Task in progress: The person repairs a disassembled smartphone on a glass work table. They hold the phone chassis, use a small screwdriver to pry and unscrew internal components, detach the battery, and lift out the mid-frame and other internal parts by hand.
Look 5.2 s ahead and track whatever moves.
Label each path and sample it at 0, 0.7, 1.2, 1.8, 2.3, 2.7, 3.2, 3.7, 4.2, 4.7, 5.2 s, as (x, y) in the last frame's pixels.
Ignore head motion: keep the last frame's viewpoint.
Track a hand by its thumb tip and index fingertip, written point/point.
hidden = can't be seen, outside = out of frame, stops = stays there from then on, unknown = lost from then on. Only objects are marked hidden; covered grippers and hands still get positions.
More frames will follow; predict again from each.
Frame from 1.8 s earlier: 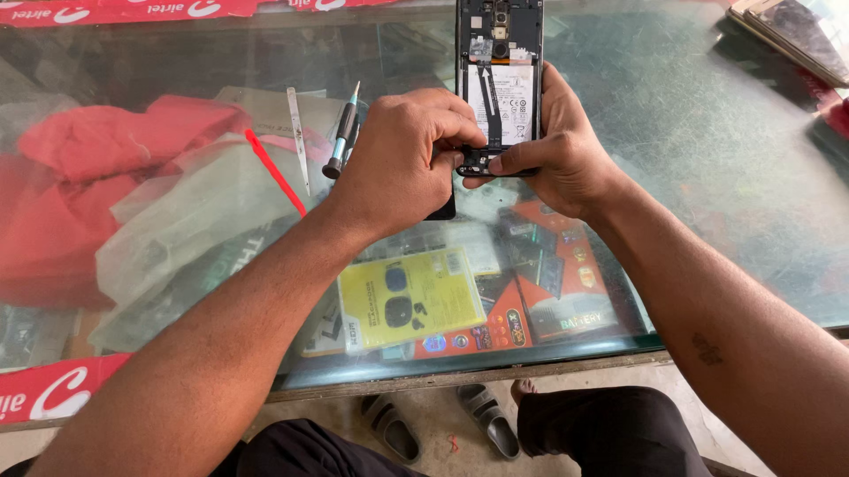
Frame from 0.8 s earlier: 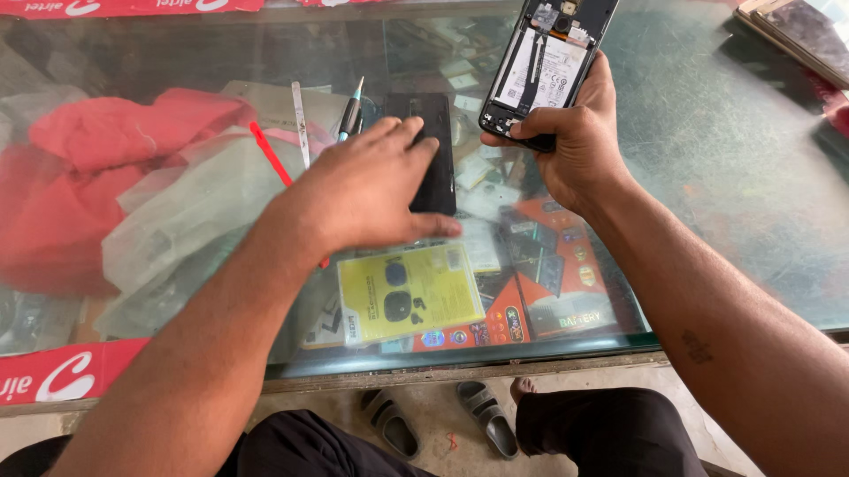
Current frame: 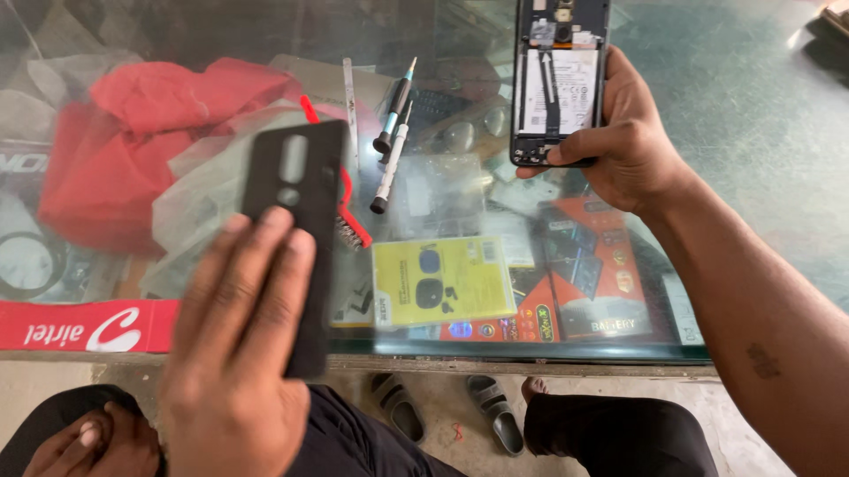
opened smartphone chassis with white battery: (560, 74) (551, 73) (548, 70) (547, 77) (549, 77) (541, 99) (527, 167) (511, 218) (515, 225) stops
black phone back cover: (287, 248) (280, 178) (268, 170) stops
small black and silver phone bracket: (532, 152) (525, 154) hidden hidden (279, 158) stops
small white sticker: hidden (575, 42) (570, 41) (568, 44) (569, 44) (565, 69) (544, 130) (526, 183) stops
left hand: (274, 355)/(295, 250) (341, 173)/(323, 121) (532, 172)/(512, 168) (507, 134)/(497, 133) (268, 157)/(263, 148) (442, 94)/(421, 66) (502, 102)/(523, 66) (479, 154)/(483, 142) (478, 170)/(478, 144) (467, 186)/(487, 166) (476, 200)/(490, 176)
right hand: (555, 148)/(558, 53) (549, 150)/(553, 50) (541, 155)/(554, 58) (562, 121)/(553, 65) (560, 123)/(551, 56) (547, 132)/(544, 65) (547, 122)/(525, 83) (538, 112)/(526, 110) (530, 138)/(526, 116) (534, 173)/(513, 125) (536, 177)/(517, 138)

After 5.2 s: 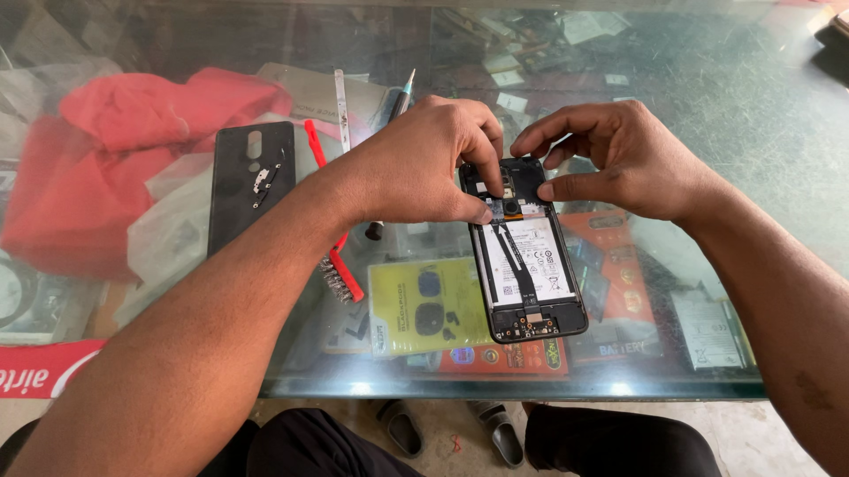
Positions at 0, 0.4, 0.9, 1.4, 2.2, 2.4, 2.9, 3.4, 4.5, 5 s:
metal tweezers: (344, 119) (344, 119) (344, 119) (344, 119) (344, 119) (344, 119) (347, 162) hidden (609, 90) (635, 97)
left hand: (481, 223)/(495, 197) (477, 224)/(506, 203) (485, 220)/(496, 208) (478, 215)/(488, 208) (470, 216)/(483, 212) (470, 216)/(486, 208) (352, 105)/(352, 89) (354, 111)/(341, 73) (516, 131)/(529, 115) (524, 130)/(511, 129)
right hand: (544, 197)/(523, 156) (543, 197)/(529, 160) (544, 194)/(530, 160) (542, 192)/(534, 162) (539, 193)/(536, 168) (541, 193)/(538, 168) (541, 191)/(538, 169) (536, 192)/(525, 161) (623, 76)/(606, 91) (607, 91)/(569, 108)

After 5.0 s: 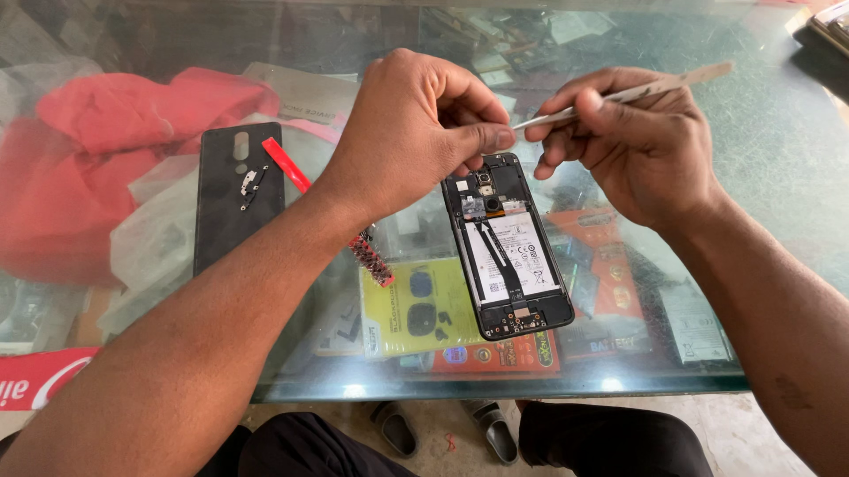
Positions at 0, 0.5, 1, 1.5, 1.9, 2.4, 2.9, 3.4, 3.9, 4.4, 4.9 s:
metal tweezers: (621, 97) (644, 168) (610, 198) (618, 146) (614, 140) (632, 147) (627, 140) (617, 132) (621, 126) (624, 128) (656, 125)
left hand: (512, 130)/(499, 128) (457, 76)/(454, 73) (463, 86)/(459, 79) (503, 147)/(514, 123) (511, 147)/(516, 142) (507, 143)/(505, 144) (436, 119)/(436, 117) (230, 150)/(222, 130) (247, 180)/(239, 164) (237, 182)/(239, 168) (446, 145)/(452, 126)
right hand: (594, 90)/(557, 108) (574, 193)/(604, 187) (555, 208)/(578, 199) (547, 137)/(588, 132) (531, 136)/(581, 125) (533, 136)/(596, 143) (569, 96)/(576, 134) (565, 90)/(572, 125) (571, 87)/(578, 128) (572, 85)/(577, 128) (601, 99)/(606, 87)

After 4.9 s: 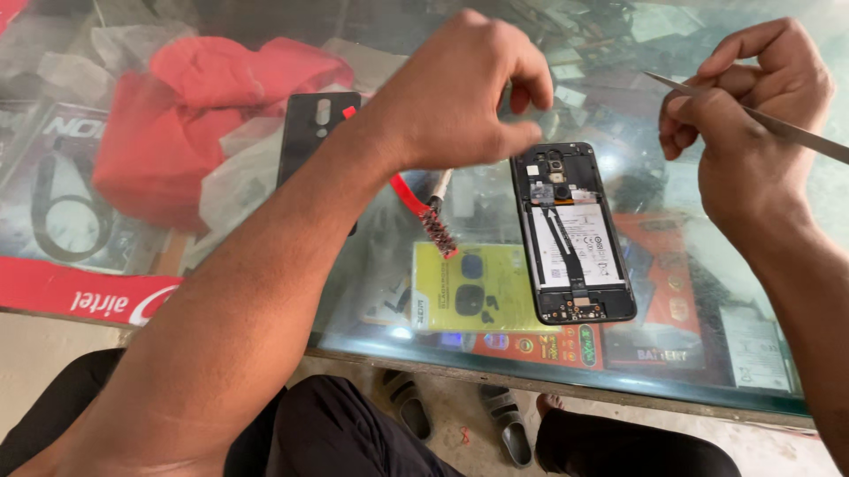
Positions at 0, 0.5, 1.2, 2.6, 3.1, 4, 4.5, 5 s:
metal tweezers: (763, 121) (723, 132) (726, 144) (715, 144) (714, 145) (732, 135) (723, 138) (722, 139)
left hand: (525, 126)/(535, 108) (541, 183)/(565, 159) (549, 217)/(576, 176) (549, 216)/(575, 178) (551, 216)/(574, 177) (584, 204)/(592, 189) (590, 192)/(577, 193) (589, 195)/(589, 183)
right hand: (697, 93)/(705, 80) (654, 149)/(653, 146) (663, 176)/(665, 176) (653, 177)/(654, 173) (652, 175)/(653, 173) (665, 155)/(668, 153) (654, 167)/(658, 165) (659, 168)/(659, 169)

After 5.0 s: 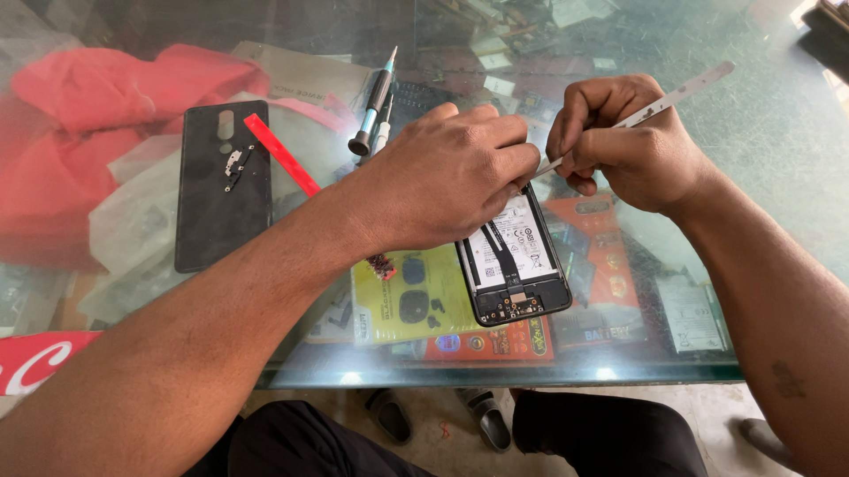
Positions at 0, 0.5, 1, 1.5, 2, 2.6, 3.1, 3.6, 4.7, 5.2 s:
metal tweezers: (630, 122) (628, 123) (625, 120) (623, 122) (630, 116) (611, 143) (593, 156) stops
small white sticker: hidden hidden hidden (509, 167) (451, 135) (467, 161) (476, 155) stops
left hand: (513, 189)/(513, 177) (513, 192)/(501, 199) (495, 199)/(490, 205) (492, 154)/(485, 154) (458, 131)/(445, 126) (451, 204)/(441, 158) (453, 210)/(450, 152) stops
right hand: (578, 155)/(577, 157) (577, 158)/(579, 160) (569, 158)/(580, 159) (573, 159)/(579, 159) (587, 147)/(585, 145) (553, 178)/(556, 168) (535, 189)/(542, 178) (536, 188)/(546, 179) (535, 191)/(540, 182) (529, 191)/(541, 181)

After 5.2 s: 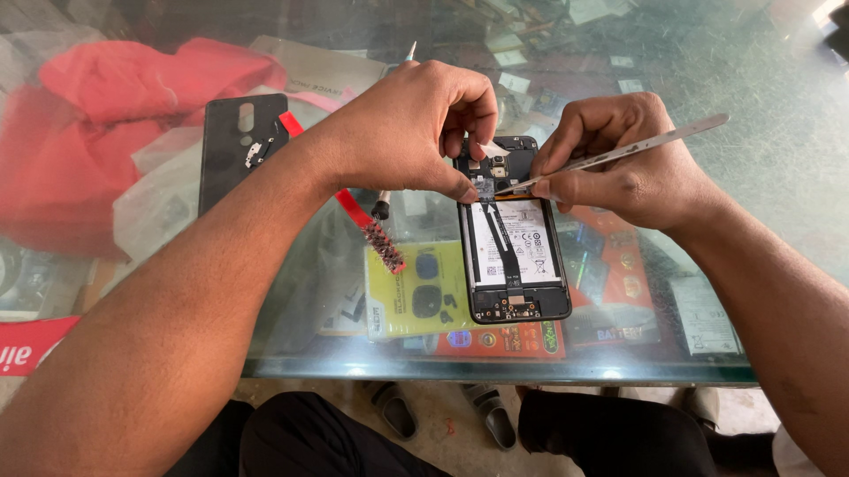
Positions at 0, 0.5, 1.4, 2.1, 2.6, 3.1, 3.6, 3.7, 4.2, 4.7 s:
small white sticker: (495, 148) (495, 149) (494, 150) (495, 151) (503, 165) (503, 168) (500, 169) (505, 172) (512, 161) (503, 148)
left hand: (469, 205)/(469, 147) (466, 205)/(467, 147) (469, 204)/(467, 148) (470, 205)/(469, 148) (482, 201)/(482, 164) (481, 182)/(484, 162) (489, 198)/(489, 163) (489, 202)/(499, 164) (487, 191)/(505, 148) (479, 175)/(493, 137)

